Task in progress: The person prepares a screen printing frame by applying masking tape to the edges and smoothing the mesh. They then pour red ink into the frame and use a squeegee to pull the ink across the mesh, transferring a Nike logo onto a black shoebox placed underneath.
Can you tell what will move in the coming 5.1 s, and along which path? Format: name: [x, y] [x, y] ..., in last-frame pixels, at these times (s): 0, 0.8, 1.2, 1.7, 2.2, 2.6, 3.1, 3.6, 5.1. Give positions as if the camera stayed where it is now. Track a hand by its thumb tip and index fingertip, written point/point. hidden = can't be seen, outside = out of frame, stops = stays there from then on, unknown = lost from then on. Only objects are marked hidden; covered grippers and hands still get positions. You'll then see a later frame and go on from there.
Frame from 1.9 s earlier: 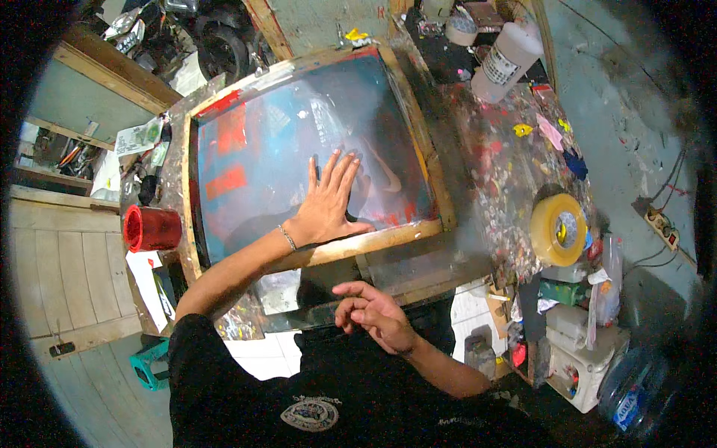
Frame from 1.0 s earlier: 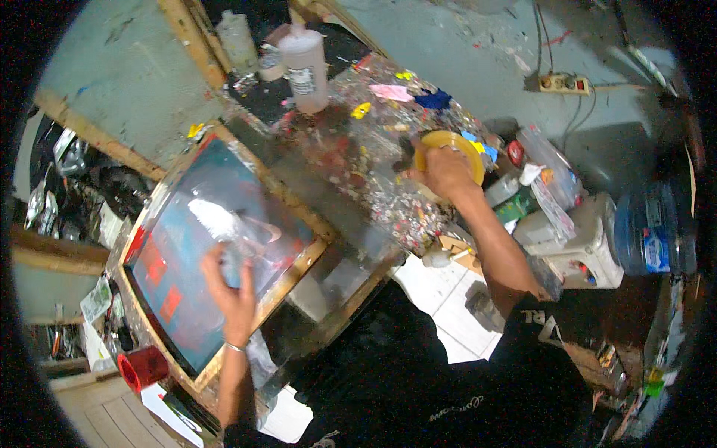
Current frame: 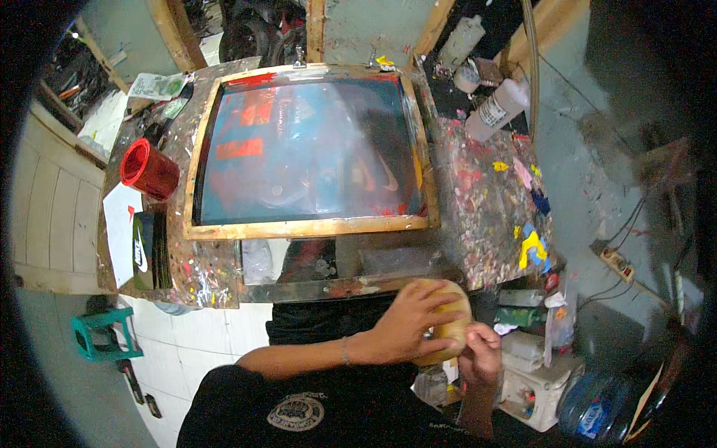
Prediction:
roll of clear yellowish packing tape: [444, 320] [406, 321] [407, 335] [472, 335] [524, 245] [530, 257] stops
strip of clear tape: hidden hidden [344, 220] [322, 336] [308, 419] [336, 404] [364, 263] [384, 158] [400, 169]
left hand: [451, 345]/[468, 311] [414, 278]/[423, 270] [302, 34]/[313, 33] [32, 237]/[32, 186] [64, 199]/[65, 192] [100, 148]/[106, 160] [163, 78]/[159, 91] [349, 75]/[352, 72] [387, 107]/[382, 97]
right hand: [466, 335]/[464, 331] [391, 354]/[427, 302] [402, 342]/[388, 320] [453, 331]/[443, 306] [498, 267]/[507, 244] [501, 254]/[514, 239] [526, 336]/[505, 307] [422, 259]/[418, 234] [419, 256]/[410, 229]

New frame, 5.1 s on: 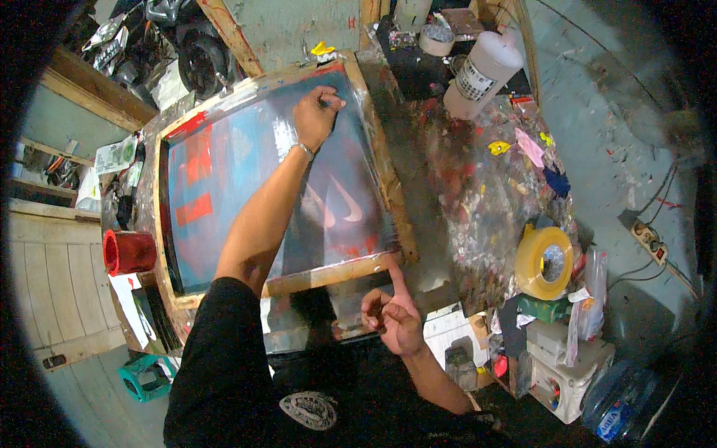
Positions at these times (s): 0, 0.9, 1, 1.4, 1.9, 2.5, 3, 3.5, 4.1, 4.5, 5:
roll of clear yellowish packing tape: [544, 263] [544, 263] [544, 263] [544, 263] [544, 263] [544, 263] [544, 263] [548, 263] [545, 257] [552, 301] [495, 337]
left hand: [342, 103]/[333, 92] [364, 160]/[330, 113] [369, 170]/[336, 120] [373, 188]/[343, 134] [370, 189]/[345, 136] [377, 203]/[353, 150] [386, 233]/[361, 171] [393, 275]/[388, 240] [387, 353]/[384, 328] [454, 347]/[466, 323] [428, 357]/[438, 297]
right hand: [390, 307]/[387, 259] [389, 308]/[388, 255] [393, 304]/[390, 254] [390, 301]/[389, 251] [388, 295]/[390, 248] [362, 297]/[375, 251] [384, 301]/[379, 279] [528, 249]/[548, 234] [526, 245]/[531, 227] [532, 329]/[608, 298] [445, 360]/[552, 358]

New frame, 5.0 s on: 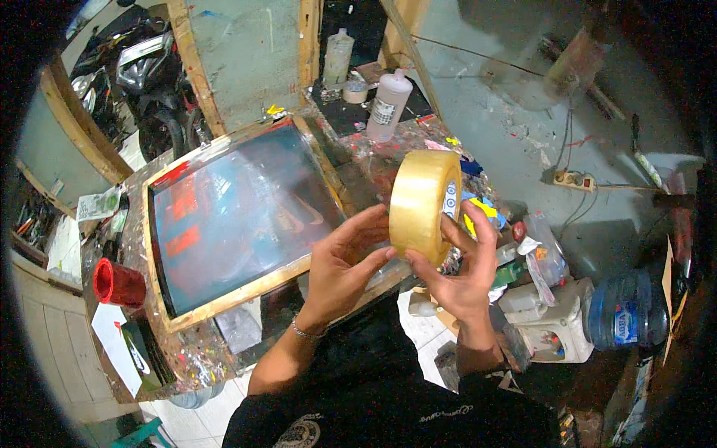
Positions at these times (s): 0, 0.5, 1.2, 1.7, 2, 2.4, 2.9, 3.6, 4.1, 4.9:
roll of clear yellowish packing tape: [425, 208] [410, 235] [397, 234] [409, 350] [393, 349] [390, 349] [397, 339] [417, 338] [442, 325] [469, 190]
strip of clear tape: hidden hidden hidden hidden hidden hidden hidden [374, 313] [365, 342] [340, 409]
left hand: [393, 252]/[383, 207] [397, 259]/[389, 227] [377, 253]/[373, 242] [400, 355]/[398, 341] [388, 349]/[384, 334] [376, 344]/[374, 339] [376, 330]/[371, 321] [346, 305]/[350, 299] [188, 315]/[185, 303] [145, 369]/[153, 380]
right hand: [408, 258]/[466, 201] [410, 260]/[458, 204] [400, 262]/[440, 211] [413, 350]/[423, 324] [395, 350]/[403, 327] [387, 387]/[399, 337] [391, 370]/[401, 327] [404, 346]/[401, 312] [454, 326]/[430, 324] [456, 189]/[453, 188]

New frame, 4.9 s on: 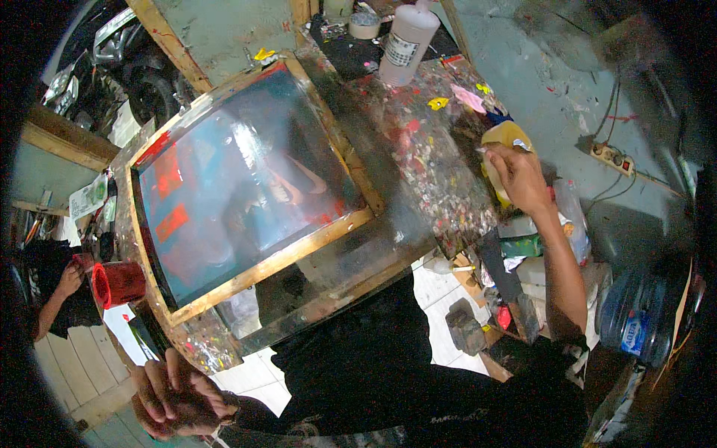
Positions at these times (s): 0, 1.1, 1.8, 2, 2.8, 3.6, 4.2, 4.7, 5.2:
roll of clear yellowish packing tape: [507, 160] [497, 173] [497, 173] [497, 173] [497, 173] [497, 173] [497, 173] [497, 173] [504, 173]
strip of clear tape: [342, 437] [310, 357] [297, 210] [303, 219] [315, 229] [315, 221] [308, 222] stops
left hand: [151, 428]/[161, 426] [155, 370]/[146, 358] [256, 253]/[255, 253] [266, 249]/[266, 250] [286, 241]/[281, 240] [318, 223]/[314, 218] [327, 242]/[327, 217] [256, 275]/[255, 257] [287, 296]/[283, 284]
right hand: [492, 157]/[487, 153] [458, 343]/[430, 338] [364, 207]/[366, 209] [359, 203]/[366, 207] [361, 193]/[364, 193] [351, 208]/[348, 205] [342, 216]/[330, 214] [442, 185]/[444, 162] [490, 168]/[491, 167]

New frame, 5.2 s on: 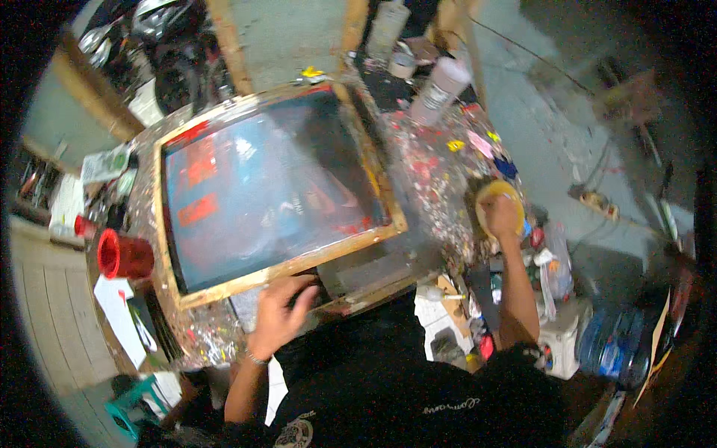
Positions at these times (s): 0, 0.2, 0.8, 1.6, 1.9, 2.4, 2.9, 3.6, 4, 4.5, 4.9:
roll of clear yellowish packing tape: [500, 209] [520, 223] [439, 318] [428, 333] [467, 335] [465, 322] [495, 209] [491, 217] stops
strip of clear tape: hidden hidden hidden [372, 321] [369, 339] [365, 367] [361, 394] [344, 262] [308, 208] [300, 162] [301, 162]
left hand: [315, 291]/[311, 281] [423, 300]/[422, 261] [443, 327]/[450, 315] [212, 300]/[206, 264] [128, 429]/[125, 425] [145, 411]/[147, 413] [154, 338]/[143, 326] [125, 306]/[116, 276] [139, 230]/[143, 240] [251, 182]/[243, 180] [259, 184]/[251, 183]
right hand: [488, 204]/[489, 204] [527, 225]/[525, 222] [457, 327]/[454, 313] [429, 355]/[419, 349] [439, 395]/[432, 350] [444, 362]/[443, 314] [474, 213]/[474, 204] [428, 273]/[412, 224] [413, 228]/[387, 194] [355, 157]/[363, 141] [353, 157]/[361, 136]

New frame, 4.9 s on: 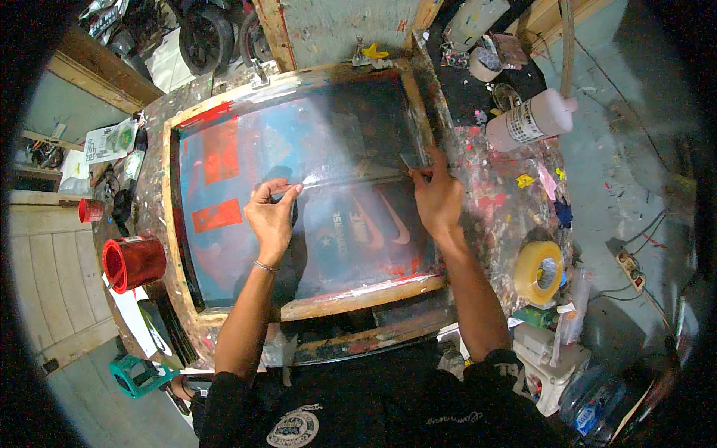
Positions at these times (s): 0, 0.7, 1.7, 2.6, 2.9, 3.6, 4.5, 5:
roll of clear yellowish packing tape: [539, 271] [539, 271] [539, 271] [539, 271] [541, 270] [541, 267] [452, 372] [437, 369]
strip of clear tape: [354, 174] [359, 167] [364, 158] [325, 146] stops
left hand: [297, 187]/[287, 184] [304, 179]/[291, 175] [319, 179]/[312, 163] [282, 185]/[263, 156] [327, 277]/[327, 259] [386, 351]/[388, 337] [461, 385]/[472, 369] [439, 388]/[448, 379]
right hand: [416, 173]/[431, 150] [415, 166]/[427, 142] [404, 167]/[409, 148] [375, 183]/[390, 158] [518, 261]/[532, 246] [537, 253]/[537, 245] [470, 375]/[471, 371] [423, 397]/[449, 353]

